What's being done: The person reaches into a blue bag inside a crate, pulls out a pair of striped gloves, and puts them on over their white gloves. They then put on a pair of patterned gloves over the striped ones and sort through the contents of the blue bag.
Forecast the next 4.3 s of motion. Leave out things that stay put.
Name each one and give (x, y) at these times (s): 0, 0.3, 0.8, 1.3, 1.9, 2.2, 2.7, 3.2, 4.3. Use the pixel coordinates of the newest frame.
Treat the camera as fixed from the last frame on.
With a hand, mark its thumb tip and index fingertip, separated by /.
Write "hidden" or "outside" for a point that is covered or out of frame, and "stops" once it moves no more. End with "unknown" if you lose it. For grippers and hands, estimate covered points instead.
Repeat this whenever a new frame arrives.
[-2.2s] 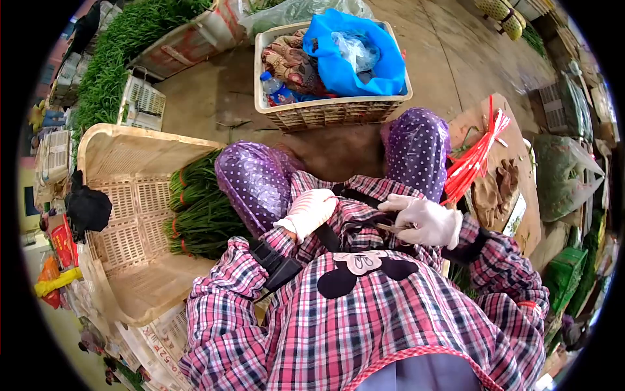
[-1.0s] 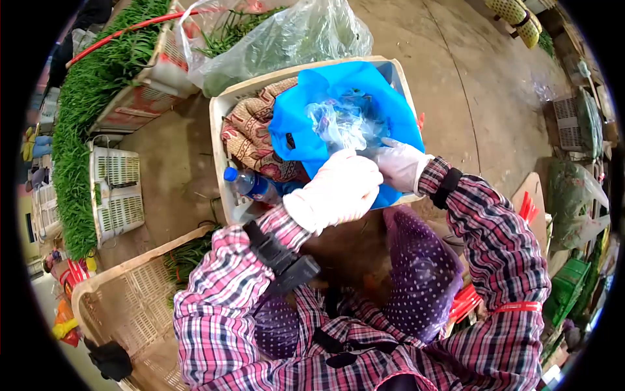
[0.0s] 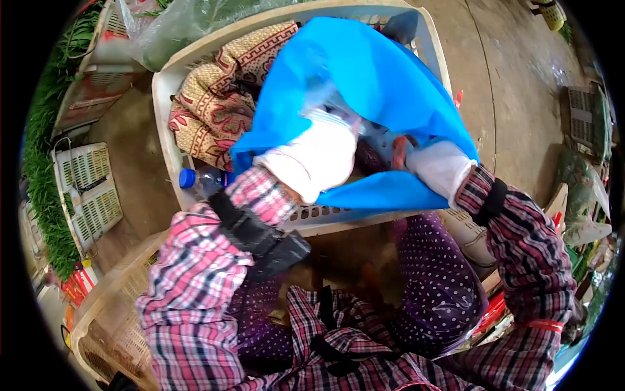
blue fabric bag: (356, 112) (338, 116) (349, 126) (379, 121) (363, 108) (357, 108) (398, 121) (378, 115) (394, 132)
small translucent plastic bag: (330, 106) (287, 109) (321, 117) (372, 115) hidden hidden hidden (337, 89) (417, 147)
pink glove with orange cuff: (400, 152) (412, 175) (430, 205) (451, 186) (457, 164) (457, 160) (484, 133) (473, 128) (492, 308)
left hand: (344, 153)/(344, 131) (305, 162)/(296, 142) (385, 182)/(379, 169) (398, 158)/(409, 134) (323, 108)/(335, 99) (315, 102)/(326, 88) (414, 103)/(436, 79) (358, 29)/(339, 21) (273, 95)/(289, 91)
right hand: (414, 161)/(415, 155) (431, 194)/(427, 193) (462, 211)/(459, 212) (476, 194)/(477, 193) (483, 176)/(479, 171) (488, 170)/(483, 161) (502, 151)/(496, 139) (414, 156)/(392, 133) (506, 136)/(502, 116)

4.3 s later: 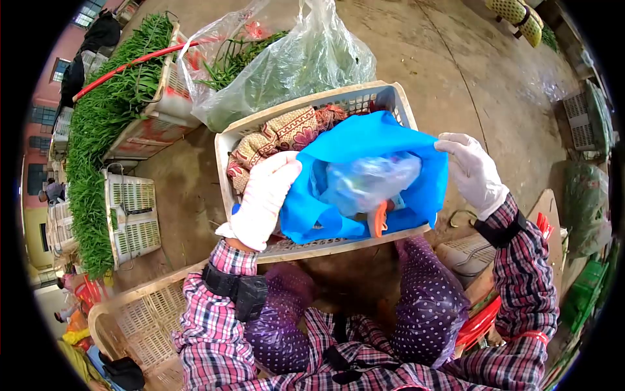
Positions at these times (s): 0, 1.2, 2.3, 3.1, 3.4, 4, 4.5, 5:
blue fabric bag: (363, 176) (363, 163) stops
small translucent plastic bag: (371, 181) (371, 181) (365, 177) (356, 176) (363, 179) (380, 176) (363, 164) (377, 184)
light blue patterned gloves: hidden hidden hidden (365, 192) (370, 177) (456, 139) (439, 161) (436, 168)
left hand: (299, 159)/(307, 158) (324, 175)/(307, 131) (387, 208)/(393, 166) (334, 154)/(342, 167) (324, 175)/(330, 188) (341, 161)/(351, 178) (373, 179)/(366, 179) (351, 223)/(342, 212)
right hand: (446, 165)/(438, 153) (391, 92)/(385, 78) (435, 241)/(424, 237) (396, 225)/(380, 221) (400, 159)/(389, 151) (476, 129)/(457, 117) (472, 141)/(450, 138) (450, 168)/(435, 147)

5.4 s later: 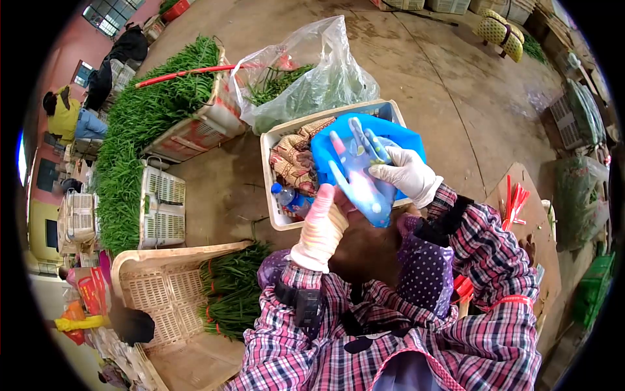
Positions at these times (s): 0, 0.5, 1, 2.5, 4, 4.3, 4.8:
small translucent plastic bag: (367, 151) (365, 160) (370, 153) (358, 159) (360, 164) (360, 164) (370, 161)
light blue patterned gloves: (363, 174) (300, 164) (389, 176) (353, 182) (370, 198) stops
left hand: (335, 184)/(359, 173) (294, 177)/(295, 165) (369, 186)/(377, 167) (337, 183)/(333, 184) (359, 185)/(372, 188) (356, 209)/(356, 201) (354, 205)/(351, 200)
right hand: (366, 169)/(363, 165) (385, 148)/(378, 149) (379, 140)/(365, 136) (357, 156)/(355, 156) (374, 210)/(370, 205) (376, 165)/(369, 164) (400, 169)/(399, 157)

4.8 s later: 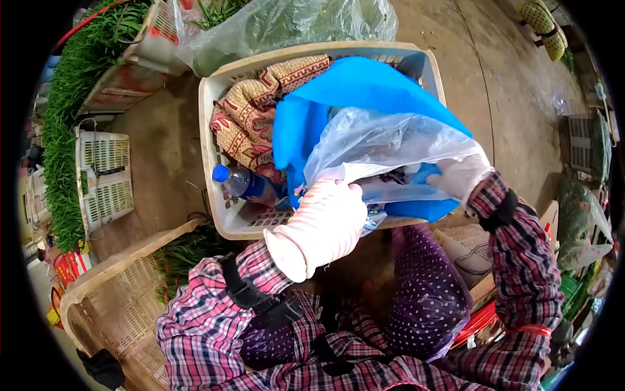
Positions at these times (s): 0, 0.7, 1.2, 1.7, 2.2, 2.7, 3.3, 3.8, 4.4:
small translucent plastic bag: (383, 152) (384, 145) (389, 138) (377, 146) (369, 149) (380, 153) (369, 147) (373, 163) (337, 152)
light blue patterned gloves: (372, 217) (380, 219) (384, 213) (384, 212) (381, 215) (375, 226) hidden hidden hidden
bright blue floral glove: hidden hidden hidden hidden hidden hidden hidden (373, 184) (329, 211)
left hand: (347, 225)/(343, 213) (351, 231)/(349, 215) (353, 227)/(354, 209) (356, 224)/(356, 209) (354, 224)/(352, 209) (346, 236)/(347, 220) (394, 158)/(377, 158) (368, 227)/(364, 214) (318, 174)/(327, 186)
right hand: (427, 173)/(426, 149) (395, 137)/(390, 127) (393, 133)/(382, 117) (418, 114)/(412, 103) (398, 128)/(392, 119) (447, 114)/(438, 104) (433, 169)/(431, 165) (403, 201)/(405, 187) (336, 184)/(332, 174)

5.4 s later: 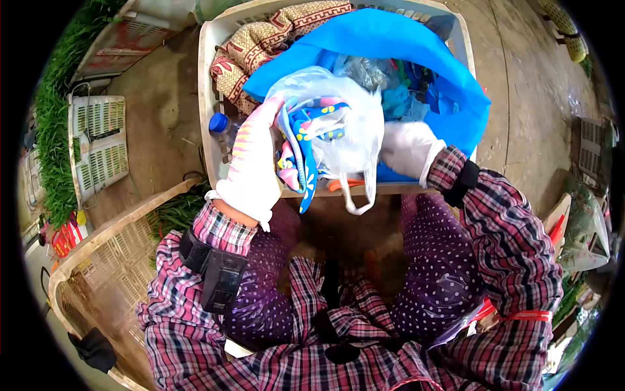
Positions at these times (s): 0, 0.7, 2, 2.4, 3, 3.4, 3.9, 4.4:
blue fabric bag: (381, 88) (400, 88) (402, 88) (413, 99) (407, 105) (407, 104) (436, 99) (456, 109)
small translucent plastic bag: (337, 132) (334, 124) (375, 92) (391, 97) (391, 103) stops
bright blue floral glove: (309, 147) (303, 136) (397, 107) (397, 107) (397, 107) (521, 109) (494, 94) (467, 82)
left hand: (275, 95)/(296, 100) (268, 90)/(286, 90) (314, 115)/(327, 107) (344, 154)/(350, 149) (288, 152)/(297, 142) (259, 135)/(271, 137) (416, 76)/(420, 79) (423, 47)/(415, 52)
right hand: (382, 143)/(378, 138) (434, 51)/(441, 48) (405, 114)/(387, 78) (403, 88)/(401, 90) (460, 112)/(442, 86) (502, 98)/(510, 77) (368, 163)/(365, 157) (457, 96)/(459, 103)

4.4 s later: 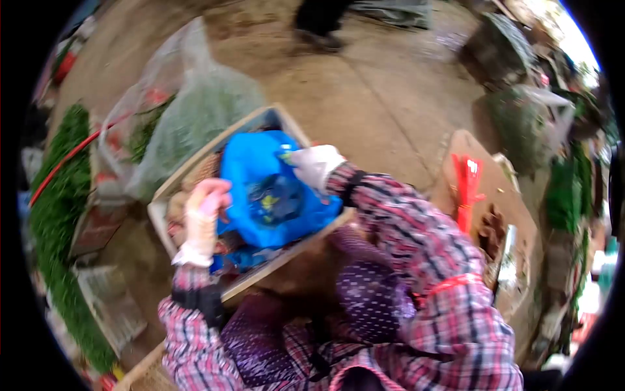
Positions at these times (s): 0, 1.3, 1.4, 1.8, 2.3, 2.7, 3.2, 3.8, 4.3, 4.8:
blue fabric bag: (275, 188) (275, 195) (265, 204) (265, 212) stops
bright blue floral glove: (289, 154) (290, 194) (290, 196) (301, 320) (240, 385) outside (256, 388) outside (293, 378) (277, 370)
left hand: (218, 189)/(226, 184) (286, 216)/(279, 210) (277, 226)/(272, 213) (228, 334)/(231, 310) (195, 388)/(197, 379) outside/(226, 385) outside/(250, 378) outside/(274, 377) (289, 389)/(293, 377) (287, 372)/(287, 360)
right hand: (290, 168)/(301, 166) (325, 223)/(321, 229) (309, 211)/(304, 199) (286, 294)/(291, 293) (324, 336)/(328, 330) (283, 389)/(270, 378) outside/(261, 384) (311, 385)/(285, 359) (292, 366)/(288, 363) (293, 370)/(296, 365)

